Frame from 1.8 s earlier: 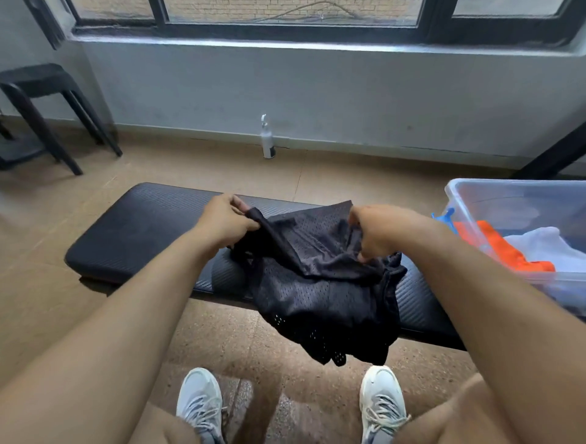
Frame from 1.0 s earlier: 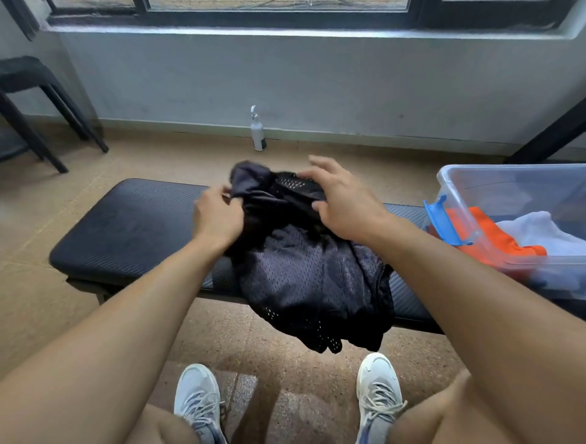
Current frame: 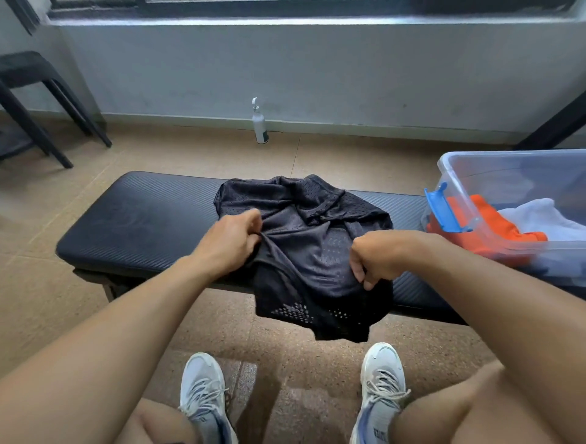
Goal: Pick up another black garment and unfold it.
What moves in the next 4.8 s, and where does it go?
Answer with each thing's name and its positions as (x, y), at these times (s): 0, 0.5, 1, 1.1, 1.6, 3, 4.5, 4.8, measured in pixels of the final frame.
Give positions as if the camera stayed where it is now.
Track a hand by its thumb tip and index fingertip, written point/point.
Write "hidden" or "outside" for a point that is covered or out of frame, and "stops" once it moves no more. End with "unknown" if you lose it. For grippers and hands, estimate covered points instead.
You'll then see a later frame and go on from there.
black mesh garment: (307, 252) (298, 235) (287, 227) (296, 228) (284, 249) (285, 233) (244, 285) (285, 282)
left hand: (255, 236)/(256, 234) (294, 278)/(284, 249) (286, 266)/(274, 265) (274, 238)/(264, 245) (247, 238)/(238, 235) (256, 187)/(265, 188) (250, 179)/(261, 181) (226, 164)/(234, 166)
right hand: (370, 287)/(363, 281) (332, 303)/(333, 269) (313, 213)/(325, 223) (331, 186)/(338, 199) (319, 259)/(315, 246) (313, 162)/(326, 169) (295, 268)/(276, 263) (313, 221)/(298, 213)

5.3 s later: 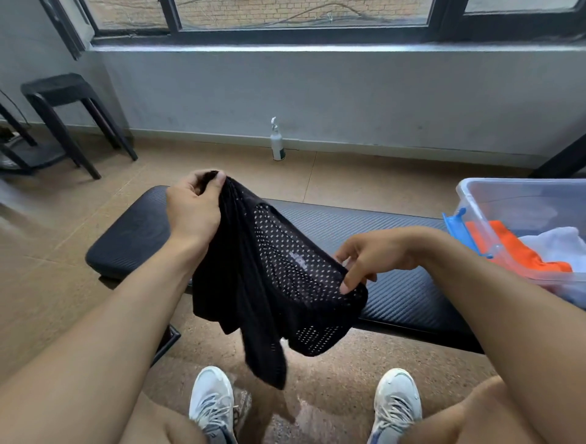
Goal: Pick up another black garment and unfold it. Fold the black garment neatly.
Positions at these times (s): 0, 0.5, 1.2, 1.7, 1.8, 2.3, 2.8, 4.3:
black mesh garment: (270, 275) (303, 263) (295, 296) (294, 284) (294, 280) (298, 273) (304, 276) (273, 282)
left hand: (220, 171)/(221, 171) (230, 158)/(232, 158) (263, 173)/(262, 175) (239, 177)/(241, 179) (240, 180)/(241, 181) (227, 182)/(230, 189) (209, 196)/(210, 205) (167, 225)/(173, 230)
right hand: (343, 292)/(333, 287) (372, 171)/(377, 165) (259, 245)/(280, 250) (301, 240)/(293, 239) (308, 228)/(296, 232) (360, 238)/(345, 236) (331, 221)/(353, 231) (311, 252)/(324, 229)

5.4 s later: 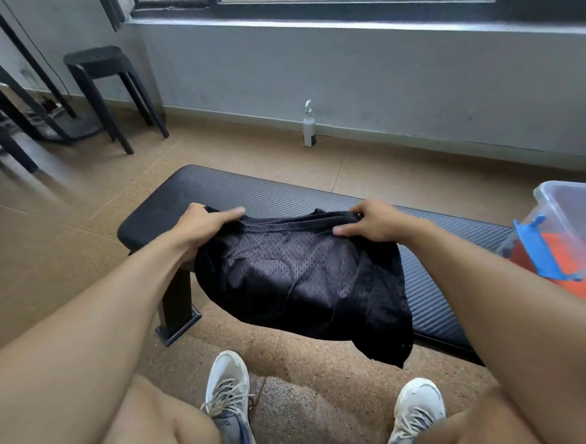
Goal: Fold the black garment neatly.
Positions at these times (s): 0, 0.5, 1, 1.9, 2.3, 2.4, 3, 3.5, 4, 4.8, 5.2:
black mesh garment: (307, 279) (352, 281) (340, 282) (332, 298) (330, 285) (331, 287) (368, 292) (369, 297) (352, 290) (349, 262) (354, 239)
left hand: (247, 203)/(232, 220) (250, 203)/(240, 204) (258, 180)/(265, 179) (393, 267)/(356, 163) (320, 220)/(333, 171) (325, 226)/(341, 177) (332, 206)/(347, 217) (332, 231)/(345, 203) (313, 218)/(312, 209) (305, 175)/(306, 165) (306, 173)/(311, 163)
right hand: (332, 230)/(347, 233) (407, 227)/(421, 215) (392, 220)/(410, 228) (358, 200)/(343, 198) (373, 206)/(359, 174) (364, 230)/(358, 176) (364, 248)/(373, 239) (401, 277)/(395, 244) (385, 218)/(391, 226) (401, 178)/(402, 181) (395, 188)/(398, 190)

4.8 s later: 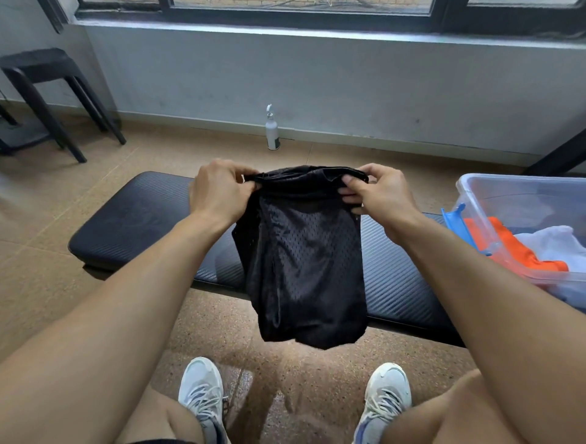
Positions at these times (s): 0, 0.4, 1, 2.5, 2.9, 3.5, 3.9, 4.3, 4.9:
black mesh garment: (304, 256) (308, 234) (319, 258) (324, 251) (313, 265) (314, 264) (312, 270) (317, 269) (332, 261)
left hand: (258, 177)/(259, 168) (259, 176)/(264, 166) (293, 248)/(290, 238) (300, 263)/(286, 239) (278, 259)/(273, 241) (287, 223)/(274, 236) (278, 290)/(262, 284) (278, 292)/(266, 258) (323, 260)/(334, 240)
right hand: (345, 177)/(346, 179) (342, 186)/(344, 188) (367, 242)/(368, 237) (344, 204)/(330, 192) (316, 230)/(298, 217) (322, 253)/(335, 235) (321, 272)/(331, 244) (332, 276)/(341, 256) (355, 262)/(347, 233)

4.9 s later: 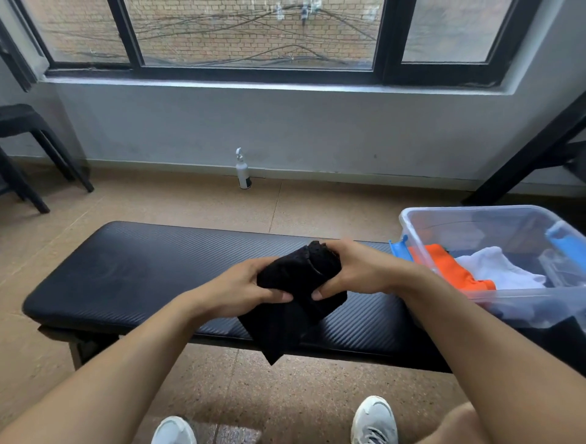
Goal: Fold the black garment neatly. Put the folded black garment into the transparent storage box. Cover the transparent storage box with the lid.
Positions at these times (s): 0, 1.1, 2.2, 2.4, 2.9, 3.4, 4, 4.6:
black mesh garment: (293, 298) outside (558, 266) (568, 259) (539, 255) (557, 258) stops
transparent storage box: (494, 265) (494, 265) (495, 280) (496, 280) (493, 271) (496, 265) (539, 269) (539, 269)
transparent lid with blue handle: (566, 273) (566, 273) (566, 273) (566, 273) (566, 273) outside outside (551, 199)
left hand: (287, 297)/(296, 277) (444, 244)/(414, 199) (402, 239)/(410, 201) (401, 238)/(409, 202) (392, 242)/(404, 202) (386, 231)/(394, 205) (453, 261)/(405, 221) (417, 214)/(382, 164)
right hand: (317, 296)/(307, 269) (539, 185)/(534, 167) (506, 246)/(479, 243) (499, 241)/(481, 222) (479, 275)/(454, 232) (573, 301)/outside outside outside

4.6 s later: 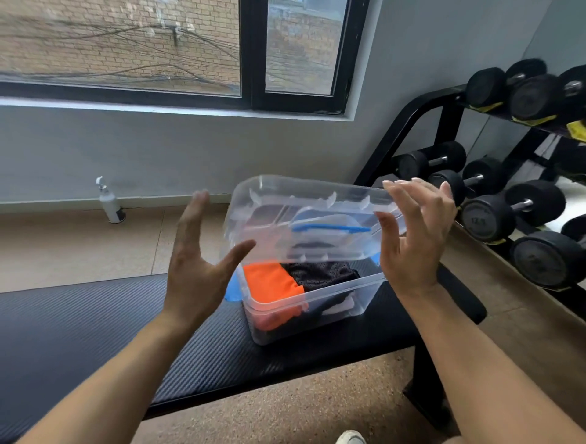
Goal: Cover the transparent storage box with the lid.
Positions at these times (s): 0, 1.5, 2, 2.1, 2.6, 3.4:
transparent storage box: (309, 293) (308, 284) (308, 285) (308, 286) (325, 281) (363, 274)
transparent lid with blue handle: (316, 222) (307, 255) (308, 256) (308, 257) (325, 254) (366, 249)
left hand: (249, 241)/(213, 197) (249, 266)/(229, 252) (249, 264)/(229, 233) (249, 265)/(231, 233) (285, 277)/(255, 236) (310, 301)/(297, 255)
right hand: (383, 208)/(389, 183) (374, 241)/(372, 229) (366, 240)/(368, 244) (366, 240)/(371, 239) (387, 240)/(397, 231) (329, 251)/(330, 240)

